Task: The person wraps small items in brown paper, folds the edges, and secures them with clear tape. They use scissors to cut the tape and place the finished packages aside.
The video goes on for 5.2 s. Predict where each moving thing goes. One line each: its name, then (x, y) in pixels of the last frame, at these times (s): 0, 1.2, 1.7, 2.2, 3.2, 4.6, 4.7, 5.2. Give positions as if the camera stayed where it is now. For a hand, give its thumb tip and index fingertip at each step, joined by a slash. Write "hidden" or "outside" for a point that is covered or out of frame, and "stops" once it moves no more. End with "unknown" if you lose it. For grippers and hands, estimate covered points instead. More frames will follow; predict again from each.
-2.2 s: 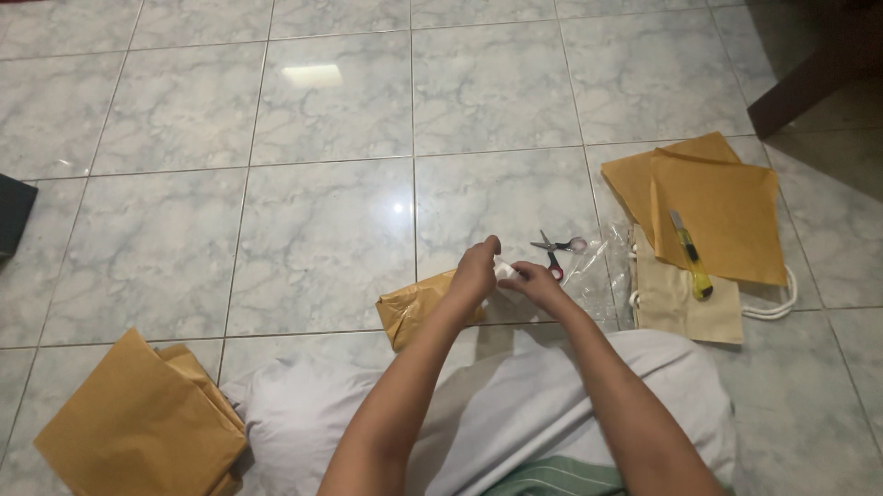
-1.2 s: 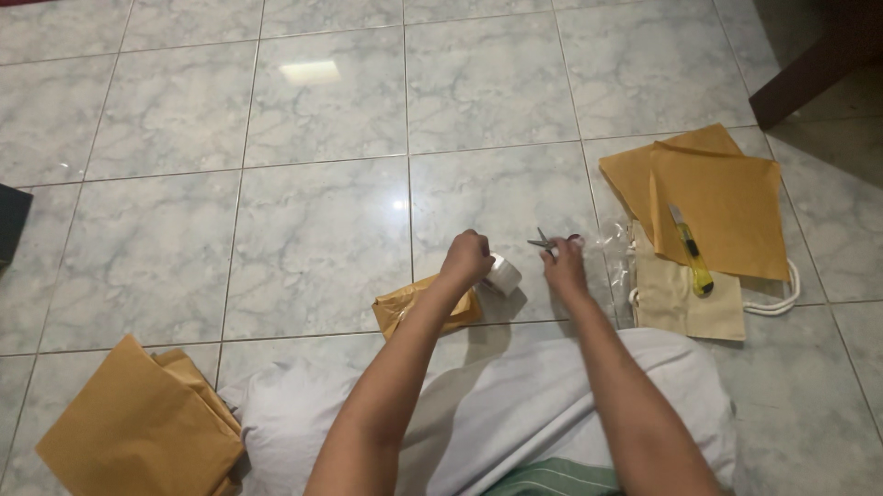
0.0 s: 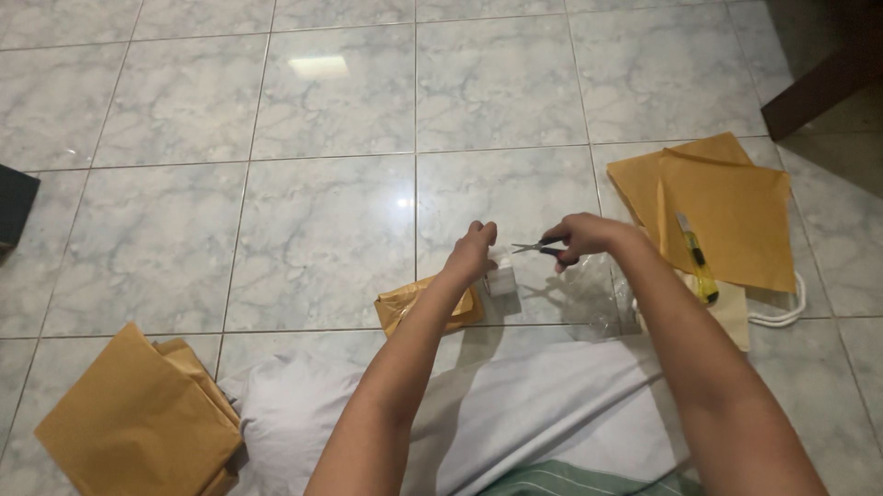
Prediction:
roll of clear tape: (501, 280) (503, 280) (504, 281) (502, 281) (518, 275) (534, 269) stops
black and pink scissors: (542, 248) (556, 244) (564, 256) stops
small brown paper package: (428, 306) (428, 306) (428, 306) (428, 306) (428, 306) (416, 289) (417, 288) (415, 281)
left hand: (494, 270)/(491, 242) (493, 269)/(492, 242) (494, 271)/(495, 241) (495, 273)/(494, 232) (448, 243)/(453, 243) (429, 300)/(432, 266) (433, 309)/(429, 267) (434, 301)/(425, 266)
right hand: (562, 265)/(544, 252) (571, 266)/(566, 242) (504, 249)/(513, 244) (498, 238)/(511, 226) (514, 280)/(512, 253) (445, 338)/(442, 327) (444, 331)/(441, 323) (443, 297)/(450, 289)

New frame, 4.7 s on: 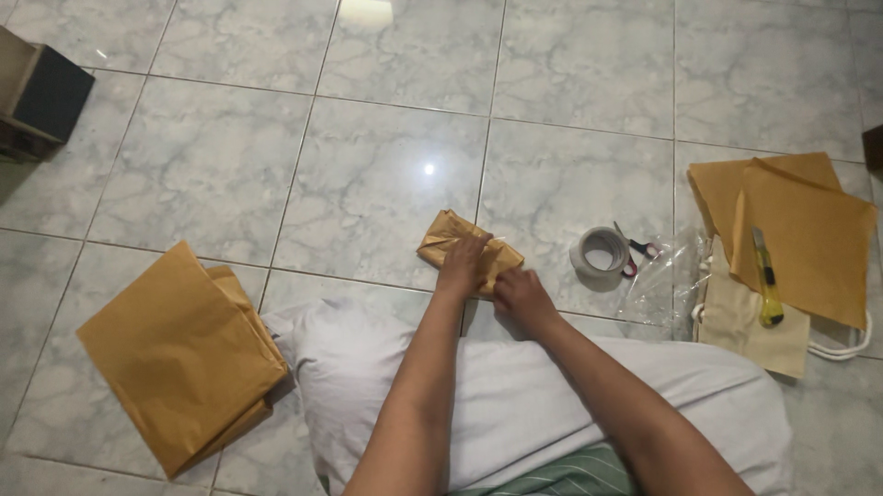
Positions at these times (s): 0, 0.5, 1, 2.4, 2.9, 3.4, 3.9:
left hand: (483, 278)/(488, 236) (486, 271)/(485, 234) (489, 271)/(483, 234) (487, 270)/(487, 238) (485, 266)/(478, 237) (480, 264)/(468, 235) (483, 265)/(471, 232)
right hand: (497, 300)/(497, 291) (494, 268)/(500, 262) (504, 257)/(512, 253) (491, 279)/(489, 272) (495, 271)/(495, 258) (492, 247)/(499, 246) (482, 223)/(484, 226)

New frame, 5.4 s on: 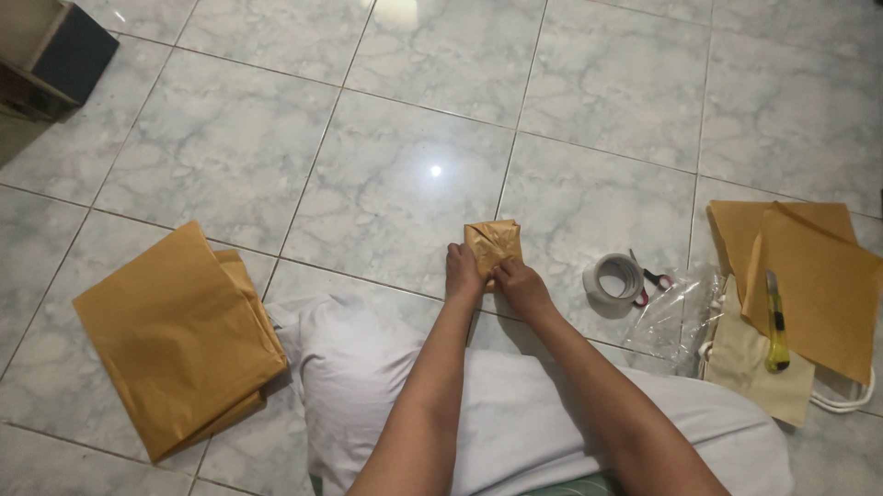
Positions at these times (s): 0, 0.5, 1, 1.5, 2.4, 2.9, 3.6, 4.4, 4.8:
small brown paper package: (494, 254) (493, 252) (501, 235) (535, 250) (390, 229) (312, 244) (302, 249) stops
brown paper sheet: (814, 291) (814, 291) (814, 291) (814, 291) (814, 291) (814, 291) (814, 291) (814, 291) outside
left hand: (492, 272)/(469, 250) (490, 269)/(469, 250) (485, 240)/(468, 230) (525, 233)/(522, 230) (377, 229)/(363, 218) (313, 261)/(287, 236) (355, 241)/(348, 206) (714, 312)/(753, 288) (728, 307)/(735, 291)
right hand: (499, 279)/(498, 276) (488, 301)/(496, 268) (494, 270)/(502, 246) (554, 257)/(550, 241) (412, 232)/(410, 218) (336, 254)/(321, 226) (354, 263)/(347, 221) (766, 328)/(790, 306) (770, 309)/(770, 307)

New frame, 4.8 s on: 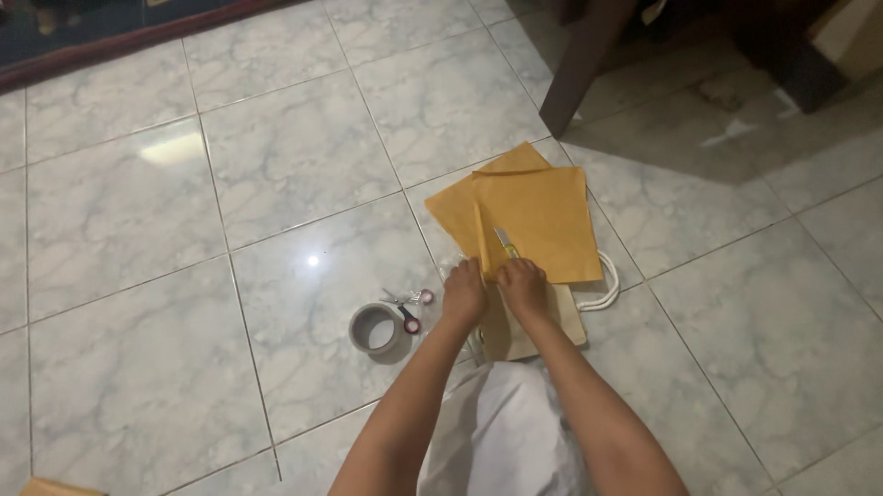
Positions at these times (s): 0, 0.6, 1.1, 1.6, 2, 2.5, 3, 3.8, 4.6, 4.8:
brown paper sheet: (537, 226) (511, 235) (507, 258) (354, 303) (297, 309) (299, 337) (283, 347) stops
cream and houndstooth fabric bag: (527, 320) (527, 320) (527, 320) (527, 320) (527, 320) (527, 320) (527, 320) (517, 277) (558, 241) (474, 271)
left hand: (478, 286)/(476, 270) (511, 258)/(474, 232) (435, 253)/(440, 238) (238, 326)/(240, 323) (181, 374)/(181, 368) (299, 360)/(273, 333) (326, 370)/(294, 340) (499, 322)/(499, 296) (512, 308)/(507, 287) (463, 291)/(482, 276)
right hand: (499, 272)/(501, 269) (566, 238)/(564, 236) (592, 209)/(590, 209) (372, 263)/(373, 258) (341, 311)/(328, 309) (348, 350)/(350, 346) (330, 347)/(331, 327) (554, 294)/(580, 287) (583, 273)/(586, 263) (490, 330)/(478, 303)

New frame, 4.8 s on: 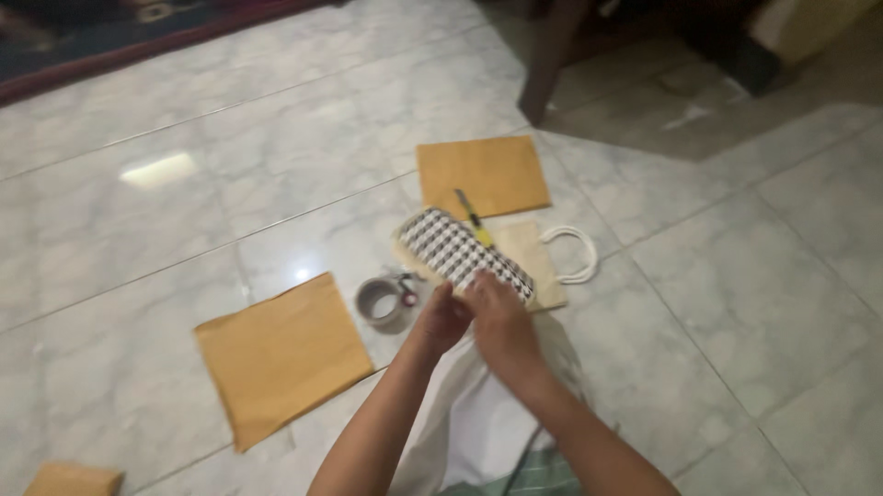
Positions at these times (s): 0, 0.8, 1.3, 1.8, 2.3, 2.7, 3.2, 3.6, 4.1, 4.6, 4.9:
cream and houndstooth fabric bag: (462, 258) (202, 393) (218, 374) (236, 387) (190, 392) (215, 357) (260, 352) (240, 359) stops
left hand: (453, 280)/(470, 267) (198, 367)/(226, 346) (263, 364)/(251, 347) (260, 378)/(263, 350) (233, 380)/(237, 364) (243, 337)/(230, 323) (273, 347)/(256, 330) (273, 354)/(249, 333) (269, 354)/(249, 331) (270, 357)/(260, 334) (214, 385)/(201, 391)
right hand: (481, 311)/(468, 287) (267, 358)/(268, 341) (278, 346)/(287, 330) (288, 345)/(280, 340) (269, 371)/(271, 337) (265, 314)/(268, 287) (303, 329)/(320, 305) (294, 337)/(301, 317) (290, 329)/(299, 307) (274, 355)/(267, 335) (260, 380)/(263, 341)

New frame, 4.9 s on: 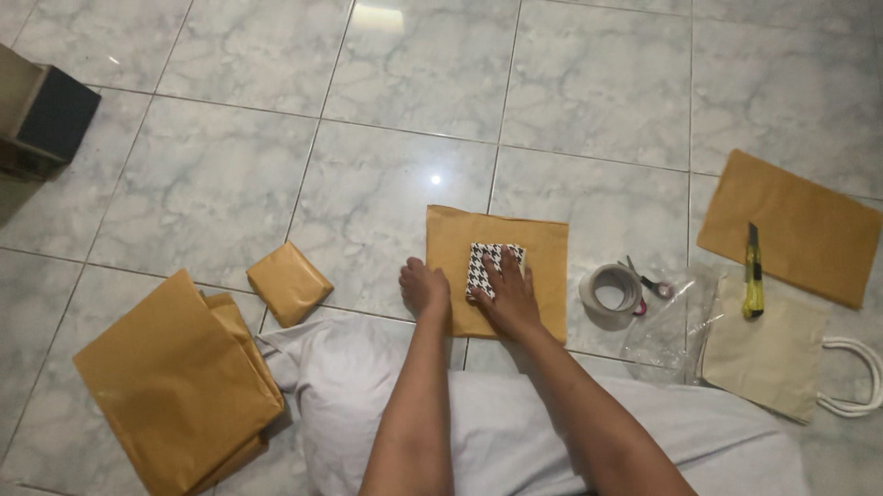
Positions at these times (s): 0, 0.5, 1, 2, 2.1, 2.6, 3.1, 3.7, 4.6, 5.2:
brown paper sheet: (495, 274) (494, 276) (495, 278) (507, 276) (499, 274) (498, 278) (493, 275) (493, 271) (512, 278) (513, 278)
left hand: (434, 271)/(419, 269) (487, 220)/(490, 201) (491, 223)/(493, 213) (464, 292)/(448, 278) (447, 302)/(436, 296) (428, 314)/(422, 307) (450, 313)/(442, 308) (440, 277)/(433, 288) (497, 292)/(492, 272) (498, 307)/(492, 279)
right hand: (473, 292)/(488, 257) (470, 296)/(487, 255) (469, 296)/(488, 255) (473, 311)/(488, 257) (472, 312)/(488, 258) (473, 294)/(487, 256) (472, 295)/(485, 256) (473, 294)/(486, 256) (479, 303)/(487, 267) (527, 277)/(553, 254)

